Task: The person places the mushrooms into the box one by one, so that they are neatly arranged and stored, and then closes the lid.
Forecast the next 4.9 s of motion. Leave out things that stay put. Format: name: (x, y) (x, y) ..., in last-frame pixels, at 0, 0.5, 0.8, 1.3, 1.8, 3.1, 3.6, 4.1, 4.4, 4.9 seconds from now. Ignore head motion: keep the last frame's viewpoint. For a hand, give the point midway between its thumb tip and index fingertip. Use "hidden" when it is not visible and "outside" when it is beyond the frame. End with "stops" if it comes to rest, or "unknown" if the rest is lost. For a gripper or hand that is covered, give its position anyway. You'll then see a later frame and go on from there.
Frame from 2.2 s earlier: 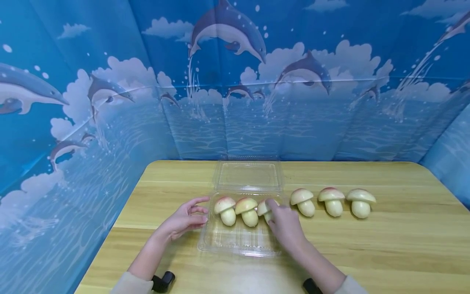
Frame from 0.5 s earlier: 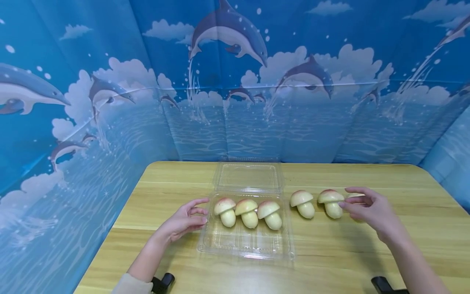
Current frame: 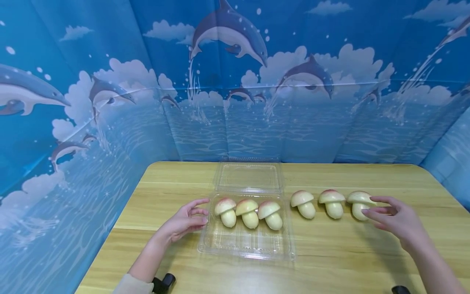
pale yellow toy mushroom: (361, 204) (361, 204) (361, 204) (360, 204) (358, 203) (360, 199) (345, 199) (333, 200) (323, 201) (308, 204)
right hand: (371, 205) (378, 207) (377, 203) (375, 204) (373, 202) (374, 197) (362, 197) (347, 196) (338, 197) (323, 202)

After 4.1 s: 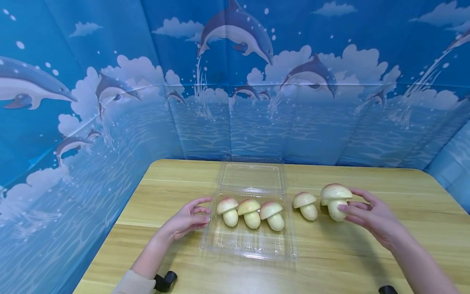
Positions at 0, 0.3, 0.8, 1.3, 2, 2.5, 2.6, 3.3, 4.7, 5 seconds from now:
pale yellow toy mushroom: (336, 200) (327, 201) (311, 204) (295, 210) (264, 220) (241, 229) (237, 230) (227, 233) (224, 236) (223, 236)
right hand: (351, 197) (342, 198) (326, 202) (308, 206) (276, 216) (252, 226) (247, 227) (236, 231) stops

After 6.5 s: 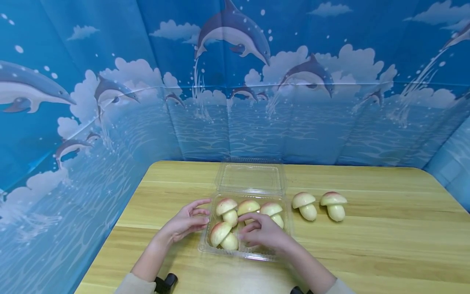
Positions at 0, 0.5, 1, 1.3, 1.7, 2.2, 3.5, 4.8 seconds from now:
right hand: (246, 228) (258, 224) (274, 219) (284, 215) (301, 210) (319, 209) (349, 206) (346, 205)

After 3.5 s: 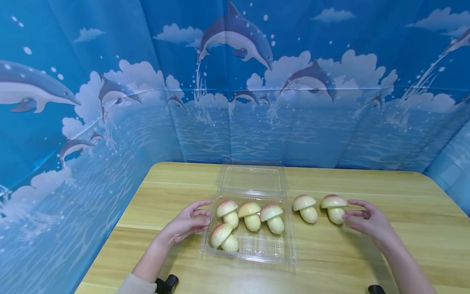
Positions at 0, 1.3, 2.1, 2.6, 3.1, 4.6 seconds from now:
yellow toy mushroom with red-tipped cap: (334, 208) (332, 207) (333, 209) (333, 207) (329, 206) (301, 206)
right hand: (350, 209) (346, 208) (346, 208) (349, 207) (345, 206) (314, 206)

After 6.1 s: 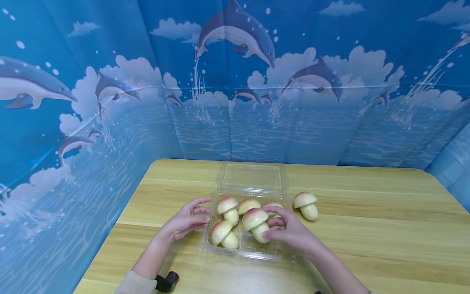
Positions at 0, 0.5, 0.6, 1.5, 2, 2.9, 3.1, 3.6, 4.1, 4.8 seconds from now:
yellow toy mushroom with red-tipped cap: (257, 224) (250, 229) (249, 230) (249, 234) (249, 234) (250, 235) stops
right hand: (270, 222) (262, 226) (261, 227) (258, 233) (258, 234) (260, 235) (260, 234) (261, 235) (263, 233) (275, 222)

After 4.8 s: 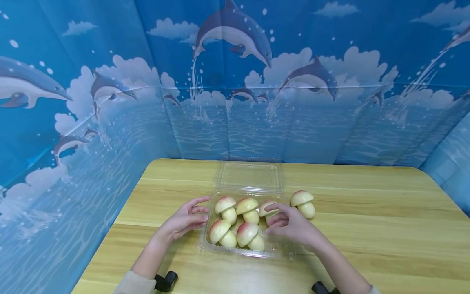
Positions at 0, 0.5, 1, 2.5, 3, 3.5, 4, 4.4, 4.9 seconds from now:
right hand: (273, 221) (286, 214) (303, 208) (319, 202) (315, 201) (312, 199) (313, 200) (315, 203) (315, 204)

